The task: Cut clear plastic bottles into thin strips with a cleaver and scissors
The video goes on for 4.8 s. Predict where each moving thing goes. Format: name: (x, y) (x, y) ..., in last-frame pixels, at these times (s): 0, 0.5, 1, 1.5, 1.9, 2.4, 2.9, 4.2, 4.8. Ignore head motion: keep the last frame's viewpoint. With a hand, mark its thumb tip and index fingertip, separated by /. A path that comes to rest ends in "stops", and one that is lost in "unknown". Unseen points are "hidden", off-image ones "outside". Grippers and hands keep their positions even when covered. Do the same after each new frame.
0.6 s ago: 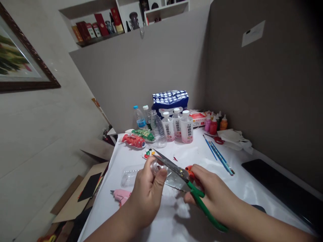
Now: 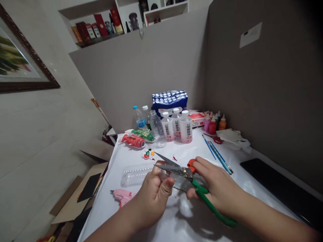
cut-off clear plastic bottle neck: (165, 173) (165, 175) (160, 168) (163, 170) (166, 176) (166, 177) (160, 168) (165, 179) (161, 168)
left hand: (171, 176)/(167, 193) (168, 179)/(166, 193) (164, 167)/(165, 165) (169, 171)/(171, 170) (171, 178)/(173, 188) (167, 181)/(161, 202) (165, 168)/(166, 163) (167, 183)/(164, 202) (162, 165)/(166, 167)
right hand: (185, 191)/(190, 176) (189, 188)/(198, 180) (180, 191)/(192, 187) (183, 196)/(190, 180) (185, 191)/(189, 172) (191, 191)/(199, 179) (178, 193)/(192, 187) (190, 192)/(197, 178) (181, 190)/(192, 184)

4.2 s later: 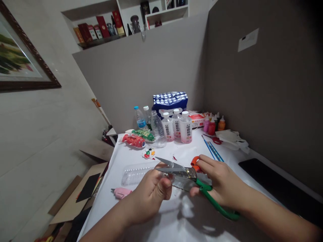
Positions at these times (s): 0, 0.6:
scissors with green and orange handles: (192, 175) (186, 173)
cut-off clear plastic bottle neck: (166, 175) (162, 166)
left hand: (168, 179)/(165, 198) (163, 163)/(167, 165)
right hand: (190, 189)/(196, 176) (181, 187)/(192, 182)

